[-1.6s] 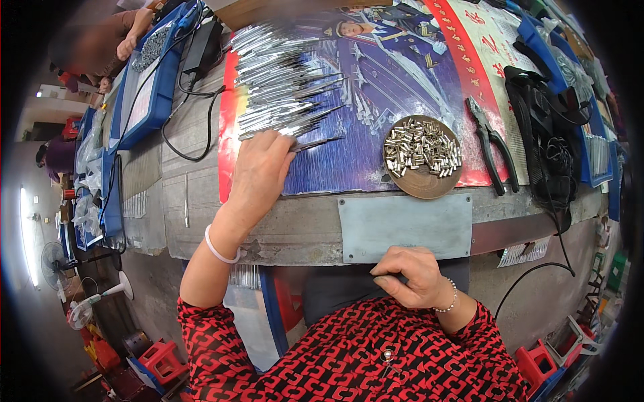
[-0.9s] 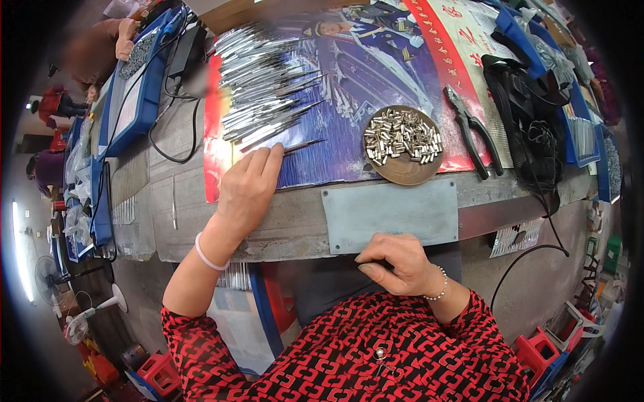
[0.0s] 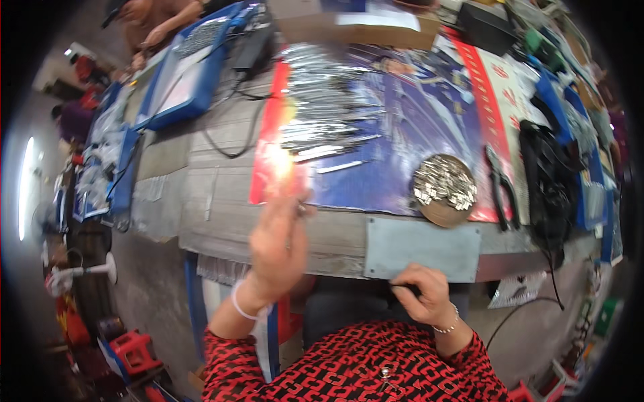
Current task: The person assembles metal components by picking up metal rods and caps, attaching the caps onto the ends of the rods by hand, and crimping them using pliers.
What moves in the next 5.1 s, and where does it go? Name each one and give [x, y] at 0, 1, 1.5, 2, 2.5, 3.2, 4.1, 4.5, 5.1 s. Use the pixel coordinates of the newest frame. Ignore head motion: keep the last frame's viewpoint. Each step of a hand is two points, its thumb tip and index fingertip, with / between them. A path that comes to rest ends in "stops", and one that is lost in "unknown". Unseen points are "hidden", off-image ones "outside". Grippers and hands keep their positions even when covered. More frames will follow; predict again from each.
silver metal rod with thin tip: [299, 211] [331, 157] stops
silver metal rod with thin tip: [341, 167] [341, 167] [339, 249] [370, 317] [370, 324] [371, 317] [394, 314] [392, 316] [387, 317]
small silver metal cap: hidden hidden hidden hidden hidden [438, 252] [408, 294] [406, 293] [396, 305]
left hand: [293, 221]/[302, 195] [332, 171]/[331, 164] [338, 254]/[351, 242] [364, 322]/[377, 316] [366, 331]/[381, 326] [364, 323]/[379, 317] [390, 318]/[405, 320] [389, 319]/[401, 322] [385, 317]/[397, 322]
right hand: [393, 288]/[395, 282] [392, 282]/[395, 279] [404, 286]/[406, 282] [466, 218]/[469, 210] [454, 207]/[459, 202] [442, 255]/[447, 242] [414, 292]/[413, 281] [414, 291]/[412, 279] [394, 306]/[389, 302]

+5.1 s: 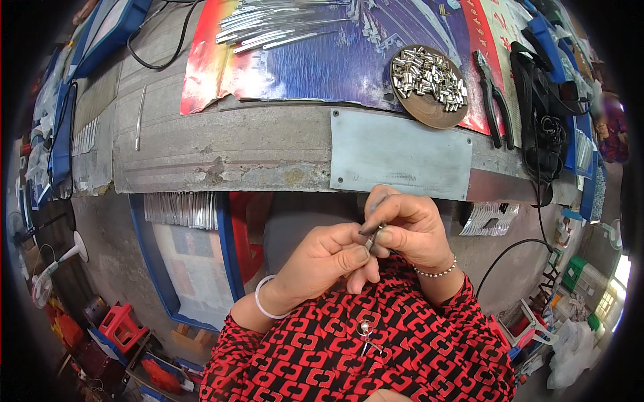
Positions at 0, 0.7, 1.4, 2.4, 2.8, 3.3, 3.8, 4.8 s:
silver metal rod with thin tip: [368, 244] [371, 256] [365, 242] [376, 263] [379, 265] [368, 225] [374, 241] [369, 244]
small silver metal cap: [380, 228] [381, 244] [378, 231] [400, 238] [404, 238] [384, 219] [379, 229] hidden
left hand: [365, 245]/[380, 250] [370, 257]/[379, 262] [367, 241]/[371, 244] unknown
right hand: [378, 230]/[371, 224] [374, 253]/[382, 248] [369, 235]/[371, 230] [393, 253]/[392, 244] [395, 255]/[393, 248] [370, 223]/[377, 222] [377, 232]/[380, 232] [368, 242]/[372, 241]

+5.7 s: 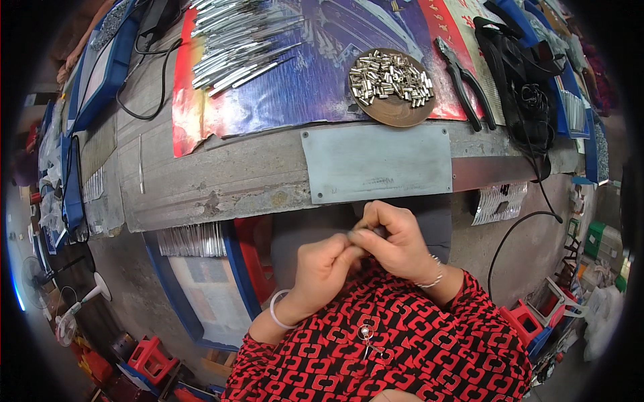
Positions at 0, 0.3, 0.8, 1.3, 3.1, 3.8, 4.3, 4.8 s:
silver metal rod with thin tip: [353, 242] [361, 270] [350, 239] [357, 266] [357, 284] [341, 254] [336, 270] [332, 258]
small silver metal cap: hidden [374, 248] [369, 250] [364, 251] hidden hidden hidden [328, 242]
left hand: [360, 247]/[359, 249] [365, 265]/[368, 276] [361, 241]/[356, 239] [359, 270]/[364, 285] [333, 267]/[350, 271] [333, 243]/[347, 251] [314, 254]/[331, 268] [338, 258]/[347, 257]
right hand: [354, 243]/[362, 246] [366, 255]/[370, 254] [353, 234]/[360, 231] [361, 259]/[363, 258] [352, 292]/[354, 300] [340, 273]/[347, 291] [342, 281]/[351, 300] [355, 253]/[358, 242]

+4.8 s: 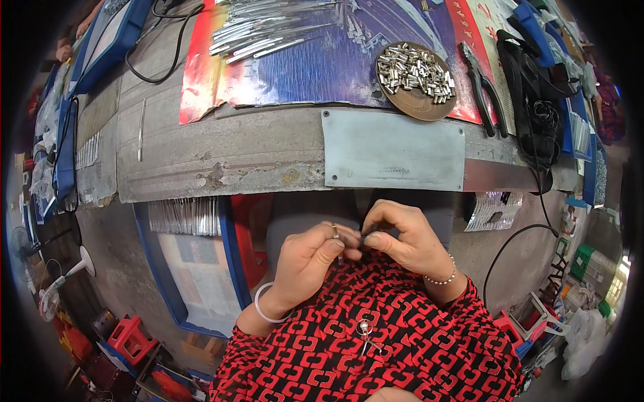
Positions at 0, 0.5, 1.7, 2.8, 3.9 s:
silver metal rod with thin tip: [337, 244] [365, 258] [361, 247] [354, 267] [243, 241]
small silver metal cap: [334, 227] [371, 241] [370, 231] [362, 256] [243, 235]
left hand: [344, 244]/[352, 245] [366, 259]/[376, 274] [357, 250]/[364, 271] [347, 267]/[353, 289] [246, 246]/[256, 247]
right hand: [362, 241]/[364, 230] [371, 247]/[372, 244] [377, 219]/[370, 217] [383, 226]/[379, 224] [412, 190]/[405, 190]

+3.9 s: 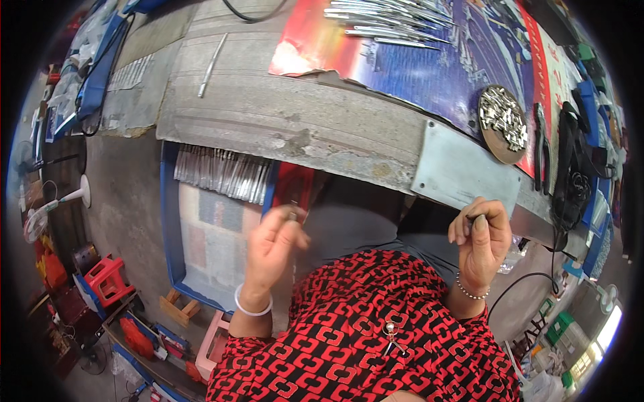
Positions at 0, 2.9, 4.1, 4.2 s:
left hand: [296, 224]/[303, 227] [41, 262]/[36, 219] [389, 56]/[391, 46] [393, 59]/[405, 46]
right hand: [481, 217]/[473, 215] [433, 223]/[439, 215] [430, 232]/[437, 224] [430, 232]/[437, 224]

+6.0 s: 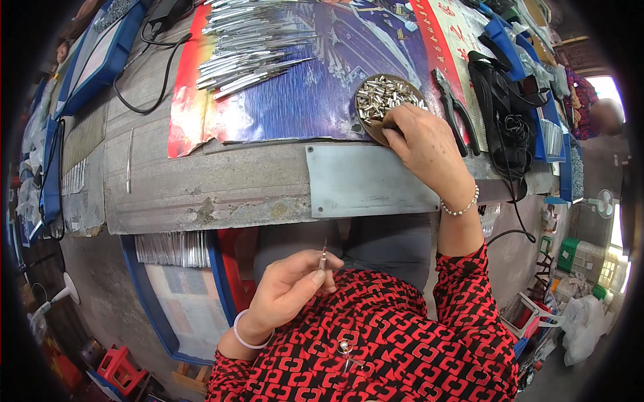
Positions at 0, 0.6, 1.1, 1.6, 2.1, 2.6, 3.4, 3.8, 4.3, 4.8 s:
silver metal rod with thin tip: [322, 264] [354, 266] [369, 265] [364, 265] [361, 261] [350, 253] [362, 284] [358, 261] [346, 249] [371, 265]
small silver metal cap: hidden [411, 208] [388, 234] [382, 233] [374, 242] [362, 236] [374, 269] [367, 246] [358, 238] [382, 261]
left hand: [320, 274]/[337, 264] [347, 273]/[367, 269] [362, 270]/[383, 274] [357, 268]/[379, 272] [355, 260]/[374, 268] [350, 257]/[363, 261] [358, 281]/[369, 295] [356, 264]/[361, 270] [350, 255]/[355, 257] [371, 269]/[374, 254]
right hand: [393, 132]/[396, 125] [413, 206]/[415, 194] [403, 218]/[385, 225] [394, 221]/[382, 226] [377, 247]/[372, 238] [355, 250]/[357, 246] [368, 282]/[367, 273] [360, 255]/[363, 254] [353, 240]/[353, 236] [350, 283]/[333, 265]

